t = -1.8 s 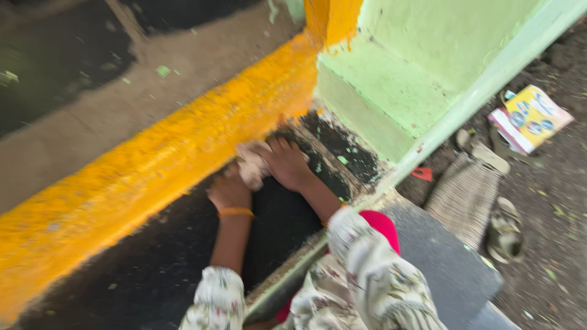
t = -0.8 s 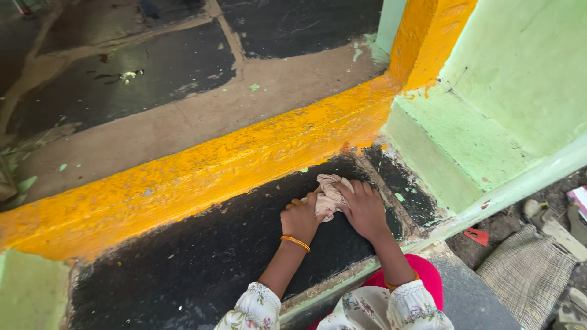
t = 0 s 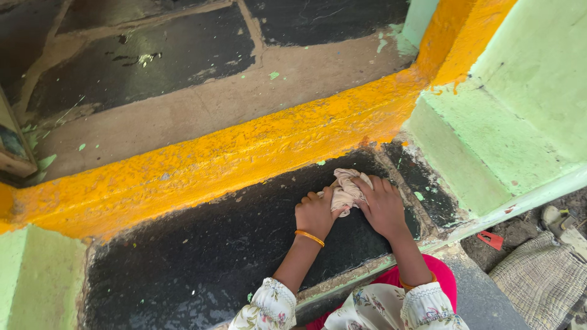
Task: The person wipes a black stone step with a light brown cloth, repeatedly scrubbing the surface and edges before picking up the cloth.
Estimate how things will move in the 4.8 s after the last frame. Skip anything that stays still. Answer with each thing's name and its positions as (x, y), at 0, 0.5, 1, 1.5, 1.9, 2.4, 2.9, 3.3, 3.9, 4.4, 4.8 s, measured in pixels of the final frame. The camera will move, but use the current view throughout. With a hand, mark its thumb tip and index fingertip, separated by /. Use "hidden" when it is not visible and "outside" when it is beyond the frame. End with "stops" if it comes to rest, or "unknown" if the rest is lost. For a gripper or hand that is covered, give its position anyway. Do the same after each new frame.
light brown cloth: (347, 191) (351, 196) (351, 200) (355, 196) (376, 190) (398, 184) (511, 233) (390, 236) (404, 221) (535, 111) (333, 189)
left hand: (347, 209)/(325, 190) (351, 214)/(328, 194) (349, 219)/(330, 197) (327, 203)/(319, 185) (311, 194)/(309, 177) (308, 193)/(297, 172) (321, 192)/(307, 171) (316, 190)/(309, 176) (330, 193)/(325, 183) (317, 184)/(317, 181) (303, 180)/(304, 178)
right hand: (356, 201)/(355, 178) (359, 208)/(358, 185) (359, 210)/(360, 189) (372, 202)/(380, 181) unknown

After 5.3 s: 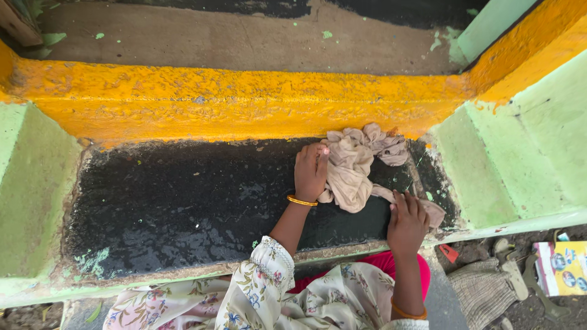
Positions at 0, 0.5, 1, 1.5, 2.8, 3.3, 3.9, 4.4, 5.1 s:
light brown cloth: (358, 168) (358, 168) (356, 167) (356, 170) (357, 161) (353, 172) (350, 173) (354, 173) (346, 177)
left hand: (327, 151)/(325, 150) (330, 152)/(326, 150) (331, 152)/(326, 151) (329, 153)/(327, 149) (344, 167)/(328, 142) (343, 169)/(329, 144) (341, 171)/(328, 146) (341, 172)/(329, 145) (332, 162)/(325, 139)
right hand: (393, 206)/(397, 192) (402, 212)/(400, 200) (410, 212)/(414, 201) (357, 178)/(360, 157) (331, 198)/(347, 170) (363, 169)/(371, 154) (359, 177)/(357, 164) (384, 158)/(410, 146) (366, 209)/(358, 183)

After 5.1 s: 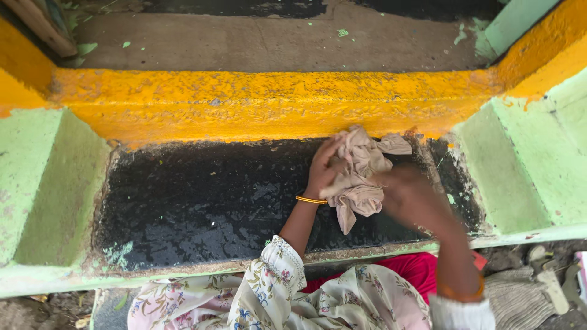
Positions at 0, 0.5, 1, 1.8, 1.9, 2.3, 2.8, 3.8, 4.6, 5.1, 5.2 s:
light brown cloth: (360, 174) (365, 166) (357, 177) (362, 173) (362, 174) (356, 169) (355, 172) (353, 177) (356, 182) stops
left hand: (347, 160)/(340, 136) (359, 172)/(354, 141) (351, 159)/(331, 132) (357, 163)/(354, 148) (355, 162)/(351, 150) (345, 154)/(330, 149) (343, 160)/(350, 143) (336, 152)/(328, 140) (358, 171)/(351, 148) (350, 181)/(354, 155) (350, 179)/(359, 152)
right hand: (380, 206)/(371, 180) (354, 207)/(353, 203) (354, 144)/(358, 123) (398, 137)/(395, 134) (383, 142)/(380, 141) (348, 193)/(336, 183) (354, 213)/(340, 206) (352, 157)/(373, 136) (361, 174)/(365, 154) (352, 190)/(357, 164) (353, 187)/(361, 165)

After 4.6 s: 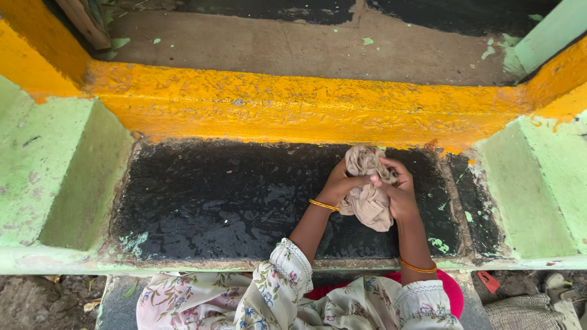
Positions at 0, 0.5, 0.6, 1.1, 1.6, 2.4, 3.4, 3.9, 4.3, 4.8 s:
light brown cloth: (369, 188) (367, 192) (369, 192) (375, 198) (376, 200) (366, 220) (391, 203) (371, 223) (397, 230) (402, 204)
left hand: (372, 177)/(367, 154) (363, 187)/(369, 162) (364, 185)/(375, 159) (380, 175)/(386, 164) (362, 191)/(362, 169) (366, 241)/(362, 210) (414, 162)/(404, 160) (379, 262)/(380, 212) (428, 225)/(425, 208) (411, 232)/(412, 194)
right hand: (375, 181)/(381, 160) (365, 196)/(372, 171) (366, 193)/(376, 172) (373, 199)/(374, 181) (404, 200)/(421, 182) (356, 231)/(367, 207) (416, 174)/(421, 169) (356, 257)/(382, 224) (408, 235)/(429, 232) (429, 159)/(435, 160)

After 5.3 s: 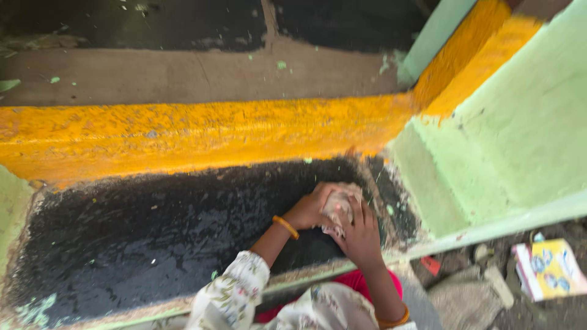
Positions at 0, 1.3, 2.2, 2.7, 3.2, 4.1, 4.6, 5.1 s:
light brown cloth: (340, 207) (358, 229) (349, 164) (342, 161) (366, 224) (393, 191) (383, 165) (405, 209)
left hand: (338, 226)/(341, 187) (361, 199)/(358, 187) (351, 164)/(345, 141) (341, 174)/(339, 160) (367, 221)/(360, 216) (379, 206)/(381, 171) (374, 175)/(368, 149) (389, 211)/(390, 205)
right hand: (328, 232)/(339, 203) (366, 199)/(373, 194) (348, 151)/(354, 140) (348, 164)/(354, 153) (364, 241)/(377, 213) (389, 186)/(406, 169) (386, 162)/(394, 145) (407, 216)/(421, 209)

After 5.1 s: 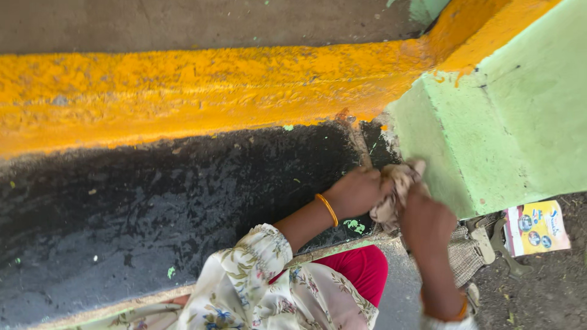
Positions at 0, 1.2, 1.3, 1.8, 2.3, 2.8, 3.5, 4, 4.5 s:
light brown cloth: (396, 191) (228, 222) (232, 218) (236, 211) (278, 219) (287, 195) (301, 157) (309, 163) (316, 178)
left hand: (379, 193)/(379, 186) (271, 241)/(257, 199) (273, 237)/(264, 192) (253, 179)/(248, 168) (288, 268)/(262, 210) (291, 183)/(279, 171) (306, 160)/(291, 133) (313, 149)/(295, 127) (315, 142)/(306, 149)
right hand: (397, 199)/(414, 191) (246, 192)/(258, 183) (251, 187)/(261, 175) (245, 226)/(252, 189) (280, 199)/(283, 197) (290, 216)/(283, 190) (298, 147)/(304, 122) (319, 135)/(315, 136) (323, 149)/(327, 143)

